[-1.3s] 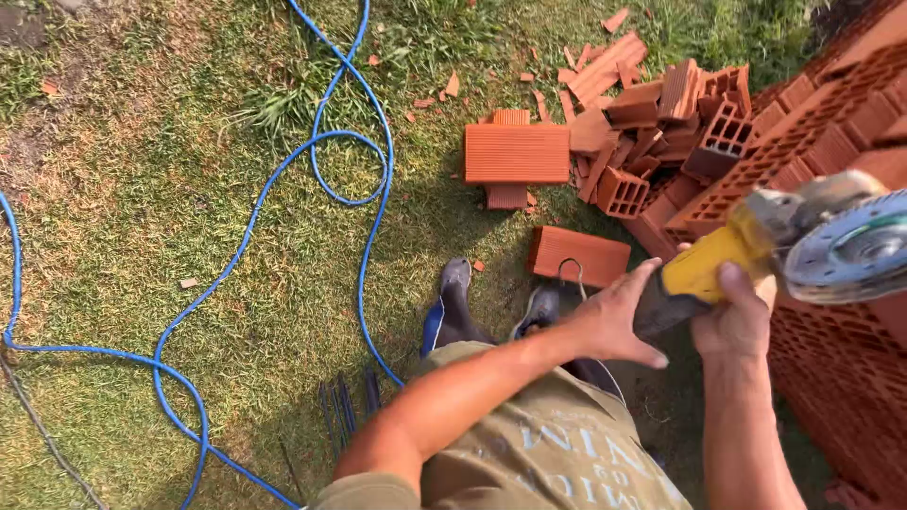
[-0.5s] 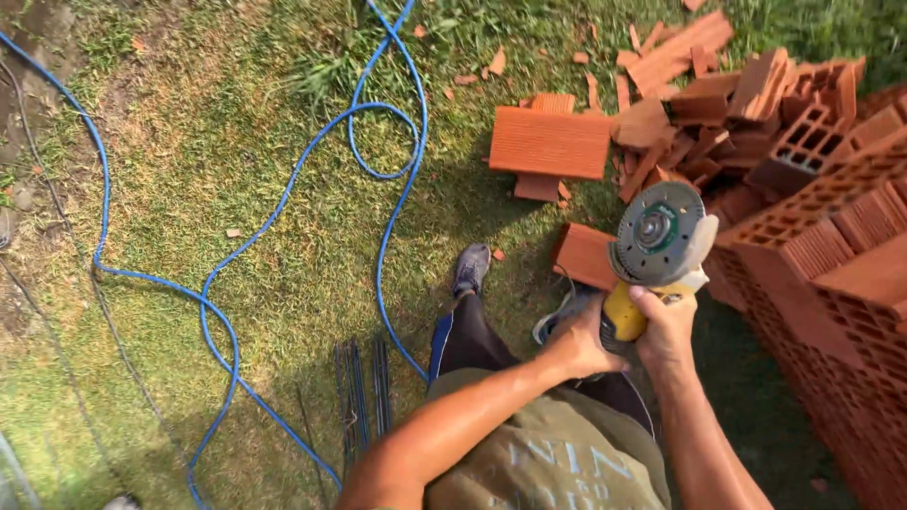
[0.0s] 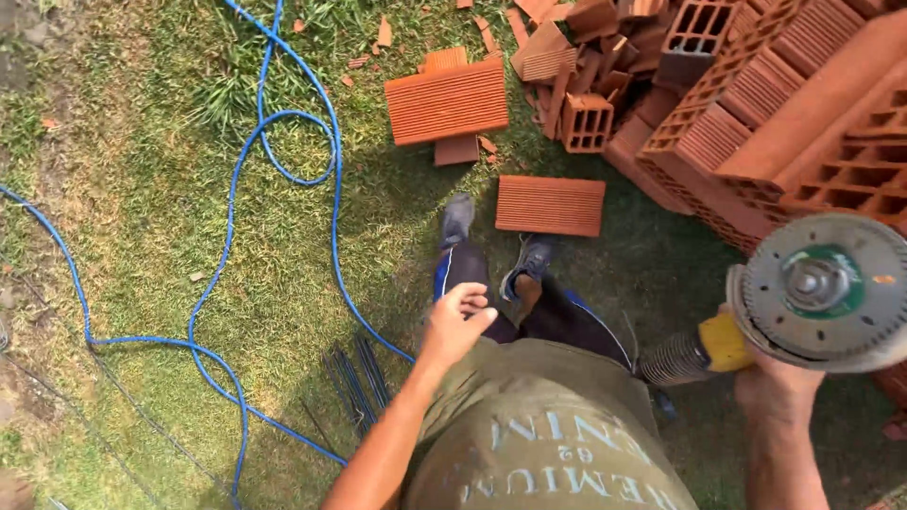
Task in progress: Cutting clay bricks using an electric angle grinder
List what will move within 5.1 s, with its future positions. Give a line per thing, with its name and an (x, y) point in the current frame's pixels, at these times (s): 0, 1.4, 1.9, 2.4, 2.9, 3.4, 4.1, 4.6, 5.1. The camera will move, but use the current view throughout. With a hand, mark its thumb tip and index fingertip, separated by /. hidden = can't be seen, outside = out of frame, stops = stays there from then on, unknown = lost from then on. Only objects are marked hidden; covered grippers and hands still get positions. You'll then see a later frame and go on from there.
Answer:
yellow angle grinder: (765, 323) (547, 234) (528, 254) (450, 187) (467, 214) (453, 202) (489, 206) (491, 200) (468, 175)
left hand: (492, 314)/(484, 290) (326, 312)/(326, 306) (329, 303)/(333, 299) (345, 237)/(381, 191) (483, 254)/(460, 238) (442, 212)/(437, 231) (480, 225)/(479, 241) (489, 217)/(483, 232) (467, 193)/(464, 208)
right hand: (683, 311)/(717, 285) (532, 240)/(575, 196) (522, 254)/(565, 211) (436, 193)/(464, 166) (476, 204)/(478, 215) (466, 192)/(463, 211) (501, 207)/(497, 213) (503, 202)/(499, 214) (473, 169)/(472, 181)

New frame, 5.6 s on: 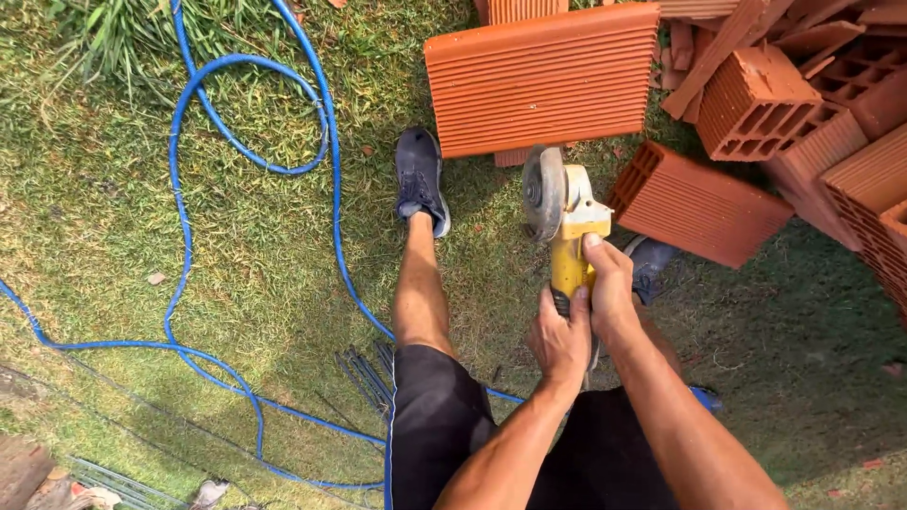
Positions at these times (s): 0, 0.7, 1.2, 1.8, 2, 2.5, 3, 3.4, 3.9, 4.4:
yellow angle grinder: (570, 238) (585, 249) (581, 234) (572, 229) (570, 229) (571, 223) (571, 220) stops
left hand: (575, 285)/(554, 285) (597, 300)/(578, 287) (587, 293)/(568, 269) (576, 278)/(558, 255) (577, 279)/(557, 252) (579, 273)/(556, 248) stops
right hand: (584, 234)/(574, 251) (597, 241)/(594, 258) (599, 230)/(595, 245) (584, 228)/(582, 239) (580, 226)/(580, 238) (580, 220)/(580, 234) (578, 215)/(578, 230) stops

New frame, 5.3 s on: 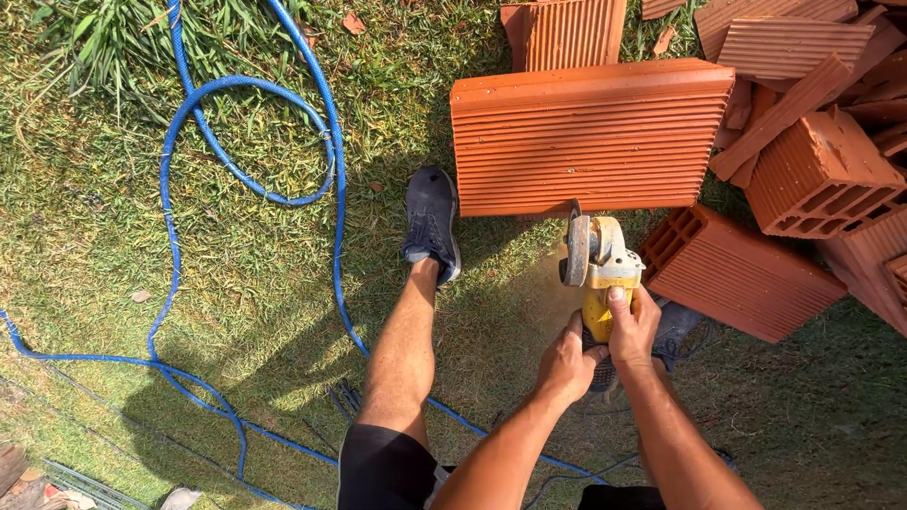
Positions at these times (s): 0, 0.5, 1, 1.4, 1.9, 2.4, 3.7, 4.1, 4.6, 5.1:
yellow angle grinder: (601, 288) (600, 283) (601, 281) (601, 279) (605, 279) (607, 274) (612, 258) (613, 249) stops
left hand: (608, 346)/(583, 308) (607, 345)/(582, 309) (608, 340)/(582, 305) (608, 341)/(583, 306) (614, 342)/(589, 308) (614, 340)/(587, 305) (621, 326)/(590, 292) (625, 320)/(593, 287) stops
right hand: (613, 285)/(610, 296) (610, 281)/(607, 294) (611, 278)/(608, 293) (609, 278)/(607, 294) (617, 277)/(615, 291) (619, 274)/(618, 290) (622, 253)/(623, 278) (625, 244)/(624, 271) stops

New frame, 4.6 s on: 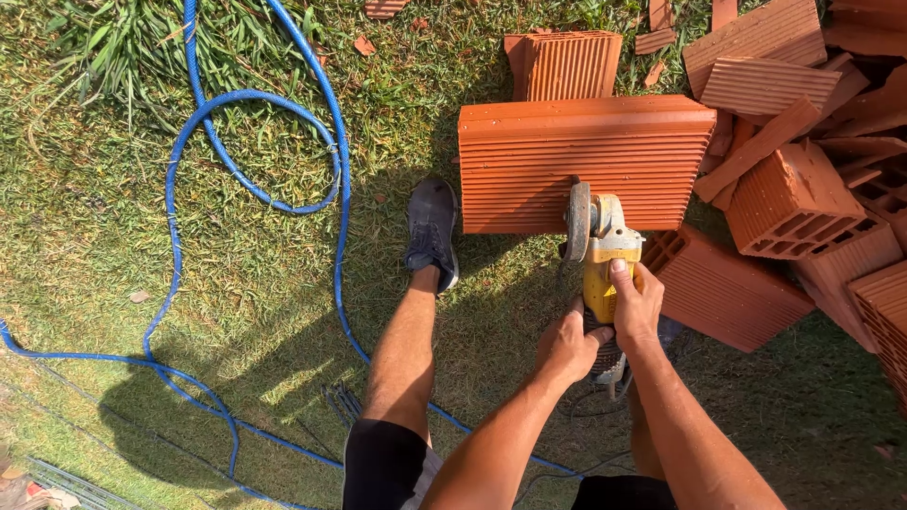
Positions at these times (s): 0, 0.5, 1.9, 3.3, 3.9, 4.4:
yellow angle grinder: (604, 264) (606, 262) (609, 248) (612, 232) (613, 220) (616, 211)
left hand: (614, 330)/(585, 298) (611, 329)/(585, 299) (618, 316)/(586, 287) (624, 302)/(592, 272) (622, 288)/(590, 259) (623, 282)/(595, 251)
right hand: (611, 257)/(610, 281) (615, 257)/(613, 281) (617, 240)/(617, 268) (618, 221)/(616, 246) (620, 208)/(617, 233) (621, 198)/(618, 222)

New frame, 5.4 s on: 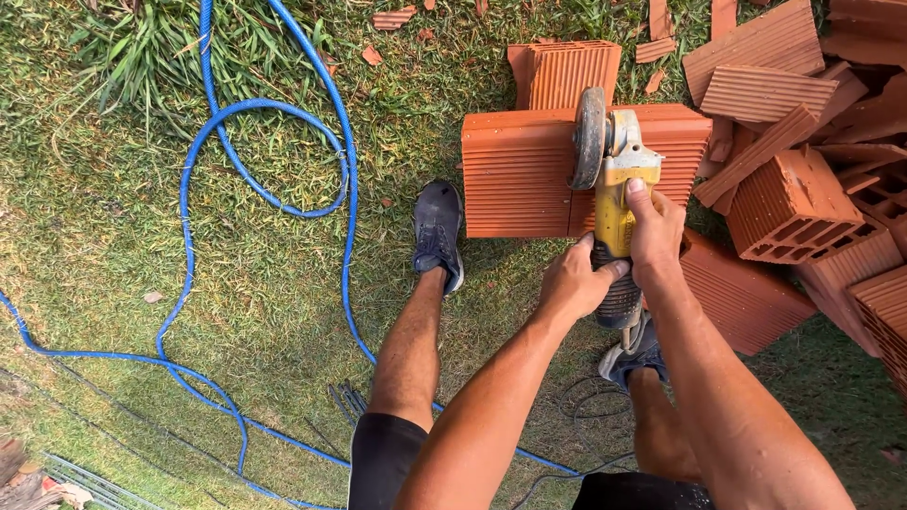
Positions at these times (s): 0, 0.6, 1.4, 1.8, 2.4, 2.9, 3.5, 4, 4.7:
yellow angle grinder: (618, 191) (618, 199) (666, 331) (669, 352) (675, 354) (674, 361) (704, 377) (722, 399) (718, 408)
ribbed hollow clay brick: (581, 171) (581, 171) (581, 171) (576, 173) (580, 171) (581, 173) (595, 229) (585, 259) (600, 216)
left hand: (625, 265)/(600, 238) (620, 275)/(596, 239) (484, 219)/(442, 200) (475, 190)/(446, 183) (553, 246)/(541, 191) (532, 215)/(584, 127) (551, 259)/(579, 239) (558, 310)/(604, 244) (562, 264)/(631, 206)
right hand: (633, 184)/(627, 205) (629, 191)/(623, 212) (696, 336)/(690, 356) (698, 359)/(685, 370) (702, 362)/(685, 364) (705, 368)/(688, 372) (743, 391)/(716, 366) (766, 412)/(734, 381) (761, 429)/(736, 411)

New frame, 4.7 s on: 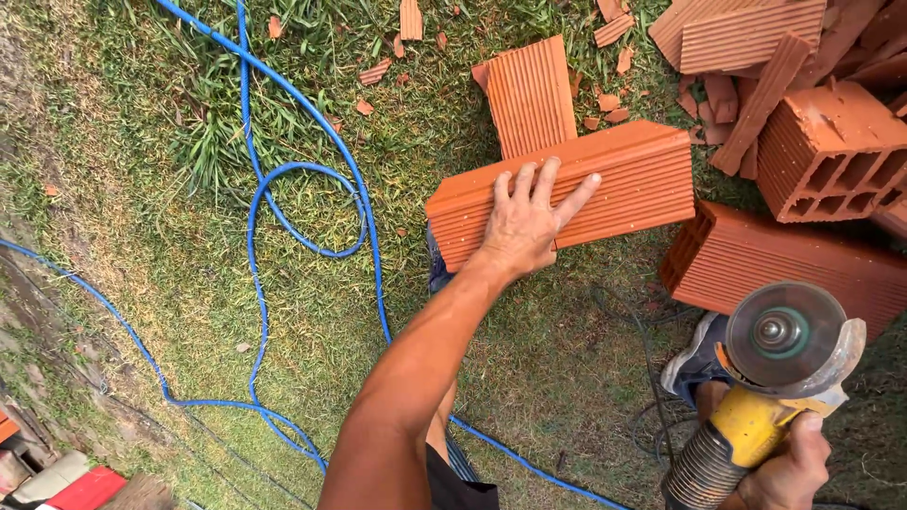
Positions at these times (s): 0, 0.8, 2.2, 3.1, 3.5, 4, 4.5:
yellow angle grinder: (758, 397) (691, 336) (609, 282) (594, 285) (605, 282) stops
ribbed hollow clay brick: (563, 193) (539, 164) stops
left hand: (553, 256)/(595, 177) (613, 433)/(576, 340) (615, 373)/(576, 298) (612, 373)/(572, 297) (617, 373)/(578, 299) (614, 371)/(576, 298) (610, 366)/(571, 291)
right hand: (814, 416)/(787, 400) (728, 342)/(712, 338) (640, 269)/(642, 292) (602, 270)/(605, 291) (623, 270)/(627, 292) (627, 269)/(632, 295) (620, 261)/(626, 287)

